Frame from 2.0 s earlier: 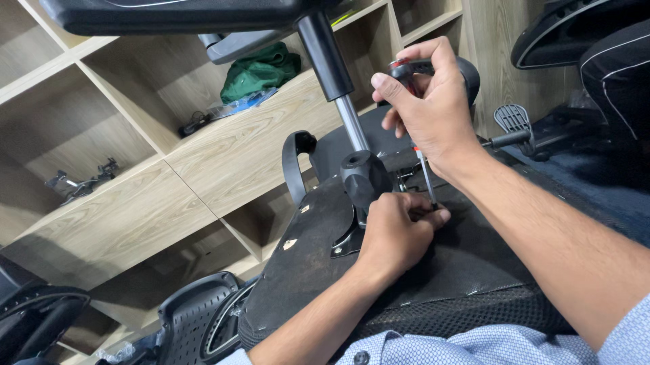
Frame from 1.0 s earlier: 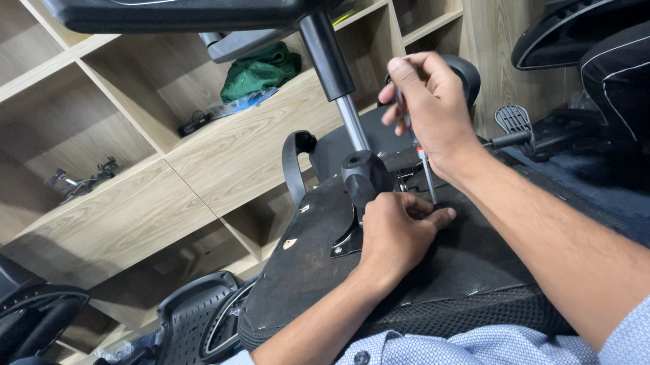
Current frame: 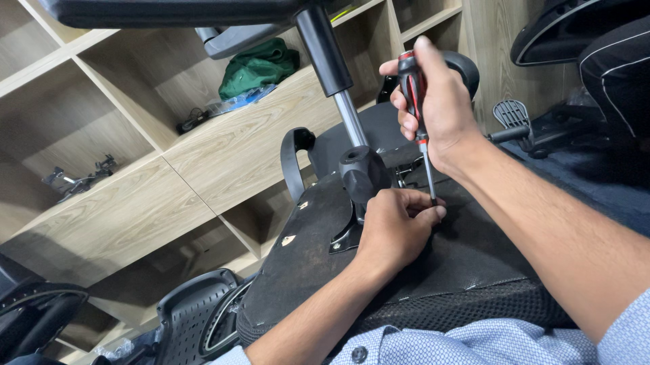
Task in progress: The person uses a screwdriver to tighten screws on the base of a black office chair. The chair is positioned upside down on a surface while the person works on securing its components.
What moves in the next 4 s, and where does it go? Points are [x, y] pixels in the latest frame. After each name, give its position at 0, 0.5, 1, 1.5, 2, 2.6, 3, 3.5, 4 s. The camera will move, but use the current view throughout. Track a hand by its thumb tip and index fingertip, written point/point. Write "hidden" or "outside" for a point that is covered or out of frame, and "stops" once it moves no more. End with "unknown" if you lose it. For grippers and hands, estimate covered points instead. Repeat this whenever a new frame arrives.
right hand: [423, 44]/[387, 75] [414, 50]/[392, 65] [393, 56]/[394, 62] [390, 59]/[399, 56] [387, 71]/[404, 56] [384, 70]/[404, 57] [394, 56]/[385, 61] [403, 51]/[392, 59] [407, 57]/[385, 62]

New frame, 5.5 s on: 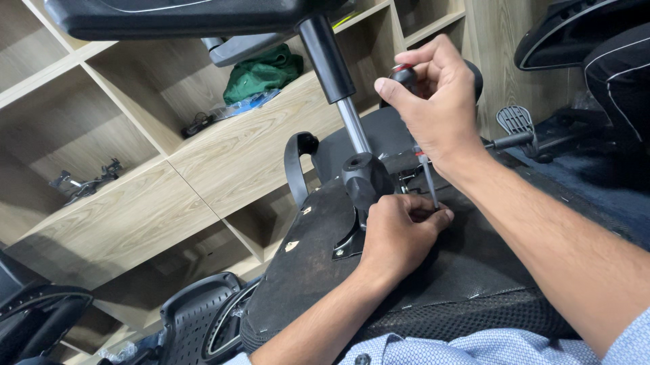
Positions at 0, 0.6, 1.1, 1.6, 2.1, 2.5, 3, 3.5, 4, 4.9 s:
right hand: [380, 82]/[398, 65] [376, 75]/[389, 66] [385, 75]/[388, 71] [384, 71]/[382, 69] [386, 70]/[381, 70] [389, 63]/[392, 67] [380, 77]/[396, 67] [376, 82]/[390, 70] [379, 76]/[387, 68] [399, 61]/[388, 72]

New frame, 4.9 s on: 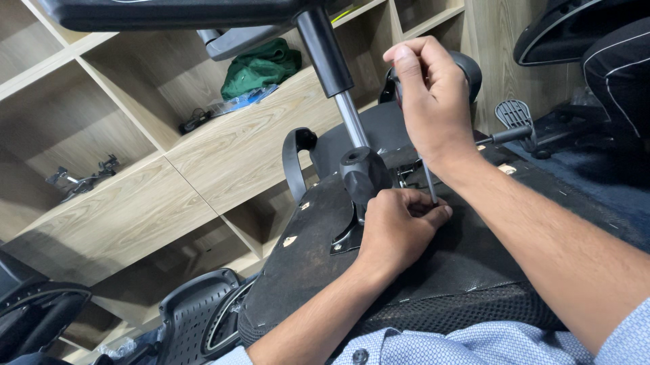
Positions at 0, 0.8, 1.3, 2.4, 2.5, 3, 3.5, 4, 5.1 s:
right hand: [398, 54]/[387, 65] [374, 73]/[379, 65] [373, 71]/[381, 64] [376, 73]/[378, 68] [370, 73]/[381, 65] [376, 69]/[386, 63] [382, 67]/[378, 66] [385, 69]/[380, 70] [386, 61]/[390, 64]

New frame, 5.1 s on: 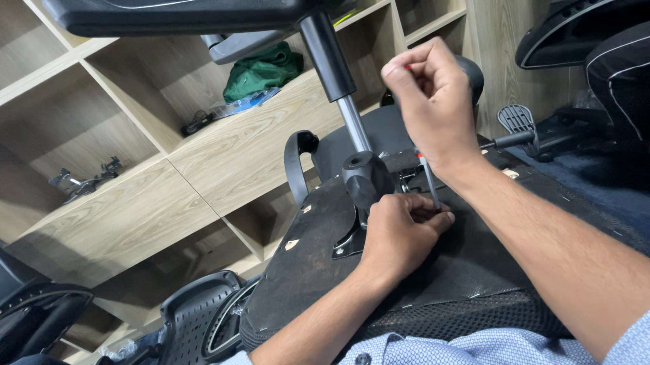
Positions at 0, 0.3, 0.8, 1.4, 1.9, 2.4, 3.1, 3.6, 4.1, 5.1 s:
right hand: [388, 67]/[392, 70] [381, 78]/[383, 69] [382, 77]/[387, 71] [387, 77]/[399, 66] [382, 80]/[385, 75] [388, 73]/[391, 71] [381, 80]/[388, 71] [382, 71]/[388, 71] [384, 76]/[383, 71] [390, 72]/[382, 74]

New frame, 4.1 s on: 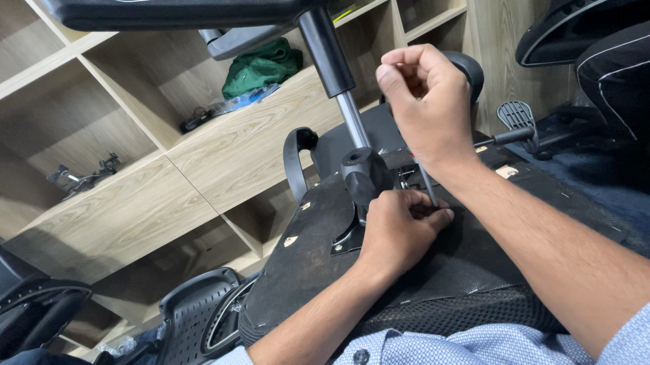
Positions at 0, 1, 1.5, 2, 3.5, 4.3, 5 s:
right hand: [383, 71]/[383, 66] [390, 67]/[381, 69] [391, 66]/[386, 72] [387, 67]/[386, 74] [374, 85]/[382, 72] [387, 67]/[394, 72] [395, 72]/[396, 77]

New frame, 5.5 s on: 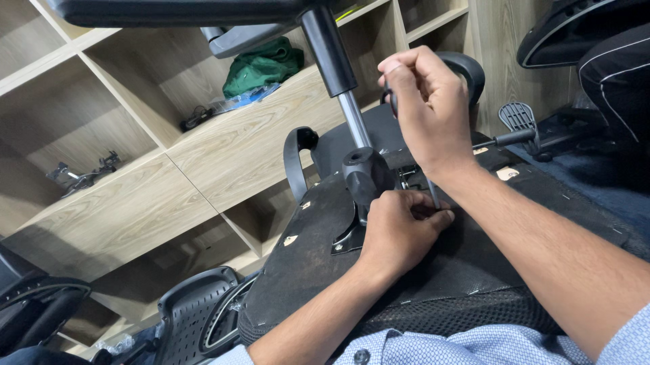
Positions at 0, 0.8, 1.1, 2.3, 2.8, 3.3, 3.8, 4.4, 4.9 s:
right hand: [388, 67]/[380, 74] [379, 77]/[389, 68] [374, 74]/[396, 73] [387, 65]/[404, 67] [383, 78]/[395, 70] [381, 74]/[395, 73] [384, 71]/[385, 75] [379, 76]/[381, 75] [392, 73]/[387, 80]

